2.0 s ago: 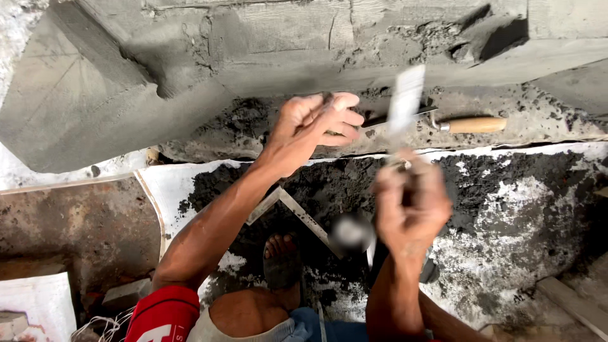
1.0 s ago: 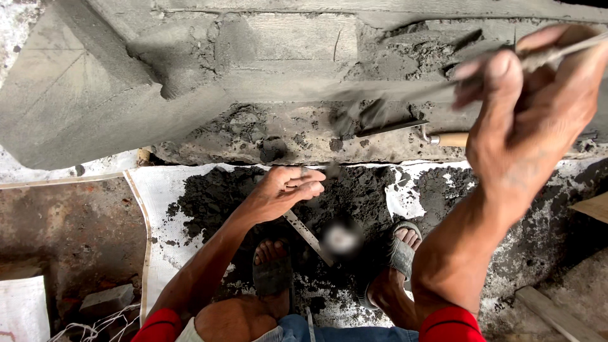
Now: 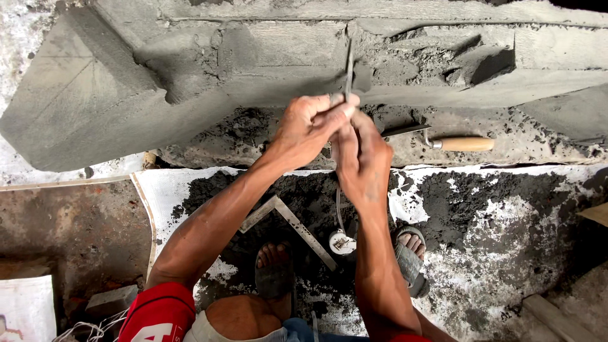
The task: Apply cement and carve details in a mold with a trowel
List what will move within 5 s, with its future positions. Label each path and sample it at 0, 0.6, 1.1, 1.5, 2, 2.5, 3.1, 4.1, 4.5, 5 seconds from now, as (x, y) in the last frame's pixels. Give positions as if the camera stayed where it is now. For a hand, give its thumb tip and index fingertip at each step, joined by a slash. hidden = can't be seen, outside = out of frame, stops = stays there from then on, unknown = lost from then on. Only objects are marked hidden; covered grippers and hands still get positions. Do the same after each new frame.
double-ended metal carving trowel: (343, 138) (332, 129) (342, 149) (335, 131) (340, 126) (344, 127) (330, 118) (348, 139) (343, 124) (343, 131)
left hand: (349, 114)/(349, 106) (332, 109)/(340, 107) (351, 122)/(352, 120) (335, 107)/(345, 111) (346, 94)/(350, 96) (345, 103)/(344, 102) (333, 97)/(342, 109) (351, 118)/(352, 119) (349, 106)/(351, 109) (341, 108)/(343, 112)
right hand: (349, 133)/(339, 117) (328, 124)/(326, 109) (349, 149)/(337, 141) (339, 130)/(333, 119) (343, 115)/(331, 100) (347, 115)/(333, 111) (332, 124)/(330, 111) (351, 132)/(335, 122) (345, 119)/(330, 115) (346, 124)/(333, 116)

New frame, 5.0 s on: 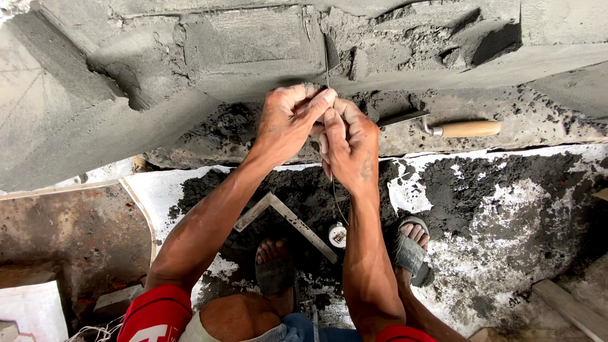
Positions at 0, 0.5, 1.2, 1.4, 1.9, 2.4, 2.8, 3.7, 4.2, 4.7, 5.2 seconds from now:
double-ended metal carving trowel: (331, 123) (338, 149) (333, 191) (348, 198) (313, 124) (307, 114) (306, 138) (290, 107) (257, 113) (311, 131) outside
left hand: (327, 98)/(331, 102) (316, 110)/(331, 112) (336, 131)/(340, 129) (301, 119)/(319, 123) (318, 98)/(326, 90) (306, 87)/(314, 76) (269, 93)/(304, 98) (288, 85)/(304, 78) (254, 88)/(266, 83) (228, 114)/(274, 108) (228, 96)/(276, 92)
right hand: (331, 118)/(317, 109) (335, 144)/(326, 133) (337, 184)/(332, 183) (337, 201)/(338, 190) (305, 116)/(303, 96) (299, 108)/(296, 78) (295, 148)/(292, 115) (283, 113)/(282, 83) (256, 117)/(257, 90) (282, 114)/(310, 105) outside

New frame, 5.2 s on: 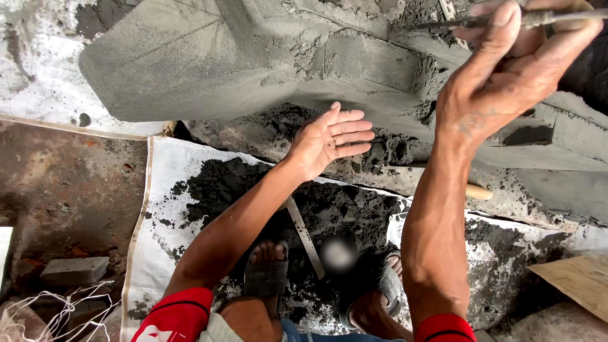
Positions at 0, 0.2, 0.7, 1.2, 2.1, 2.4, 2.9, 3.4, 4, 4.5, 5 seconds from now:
double-ended metal carving trowel: (532, 18) (521, 15) (531, 135) (365, 240) (392, 181) (386, 133) (374, 127) (377, 171) (360, 204) (335, 147) (336, 123)
left hand: (339, 105)/(364, 115) (338, 103)/(364, 114) (336, 139)/(353, 153) (354, 146)/(364, 159) (367, 105)/(384, 125) (384, 120)/(385, 127) (369, 114)/(366, 121) (369, 108)/(380, 121) (346, 112)/(363, 128) (341, 121)/(350, 124) (344, 103)/(352, 101)
right hand: (513, 19)/(524, 25) (510, 7)/outside (535, 136)/(538, 122) (361, 234)/(354, 217) (381, 180)/(374, 169) (391, 136)/(394, 119) (371, 128)/(379, 110) (372, 168)/(373, 158) (358, 204)/(356, 192) (336, 155)/(336, 141) (338, 121)/(342, 104)

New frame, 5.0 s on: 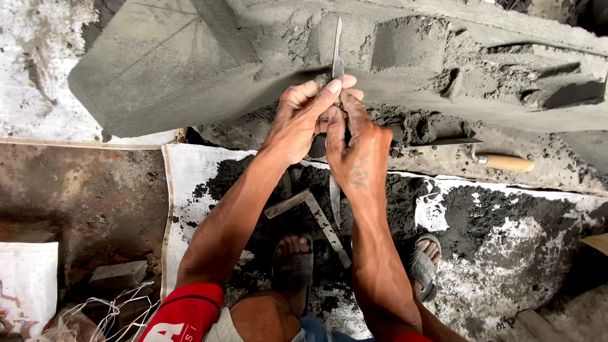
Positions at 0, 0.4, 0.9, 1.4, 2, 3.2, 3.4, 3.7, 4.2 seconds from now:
double-ended metal carving trowel: (337, 107) (346, 109) (352, 110) (354, 127) (403, 108) (360, 108) (355, 106) (365, 176) (342, 111)
left hand: (342, 84)/(353, 80) (351, 85)/(361, 80) (361, 88)/(366, 86) (363, 99)/(366, 97) (401, 95)/(405, 89) (362, 85)/(364, 89) (358, 86)/(361, 85) (358, 130)/(361, 127) (339, 99)/(348, 88)
right hand: (337, 105)/(341, 85) (349, 110)/(350, 88) (358, 106)/(348, 86) (364, 141)/(345, 128) (399, 114)/(409, 91) (360, 103)/(353, 92) (357, 105)/(360, 87) (367, 172)/(367, 149) (343, 118)/(345, 93)

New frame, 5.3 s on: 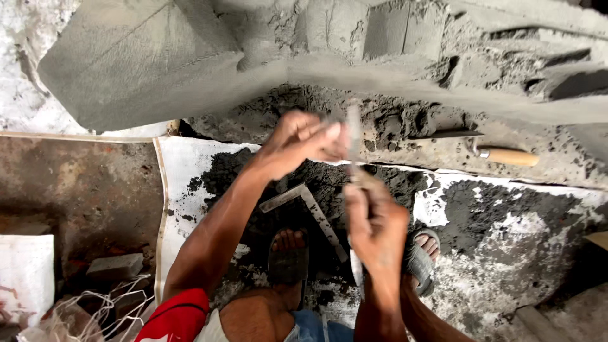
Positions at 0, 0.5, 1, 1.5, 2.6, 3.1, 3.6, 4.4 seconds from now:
double-ended metal carving trowel: (354, 176) outside outside (473, 1) (462, 11) (387, 172) (490, 108) outside
left hand: (340, 125)/(344, 132) (314, 148)/(335, 146) (316, 164)/(321, 156) (315, 158)/(318, 144) (321, 132)/(313, 114) (341, 161)/(340, 155) (340, 147)/(336, 163) (328, 184)/(334, 180)
right hand: (360, 174)/(346, 170) outside outside outside (463, 3)/outside (385, 183)/(382, 170) (454, 95)/(439, 105) outside

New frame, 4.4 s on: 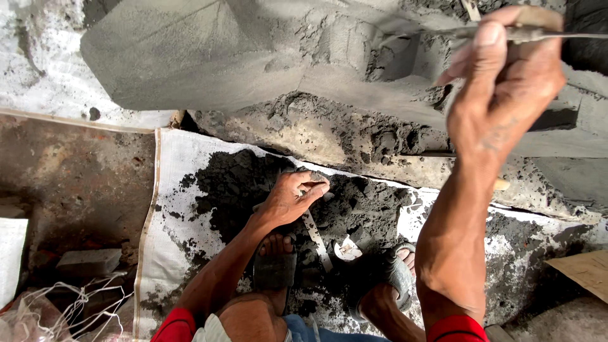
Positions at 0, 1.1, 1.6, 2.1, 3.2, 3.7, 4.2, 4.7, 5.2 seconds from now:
double-ended metal carving trowel: (518, 34) (479, 34) (478, 31) (504, 36) (331, 204) (323, 203) (325, 203) (319, 201) (354, 200)
left hand: (327, 187)/(331, 185) (328, 185)/(331, 185) (326, 184)/(329, 184) (325, 181)/(327, 183) (332, 187)/(326, 209) (326, 189)/(324, 199) (327, 190)/(325, 203) (319, 184)/(317, 197) (294, 119)/(306, 141)
right hand: (498, 22)/(484, 26) (463, 25)/(462, 24) (460, 20)/(454, 24) (483, 24)/(477, 25) (390, 54)/outside (399, 47)/outside (386, 41)/outside (397, 65)/outside (337, 199)/(331, 171)

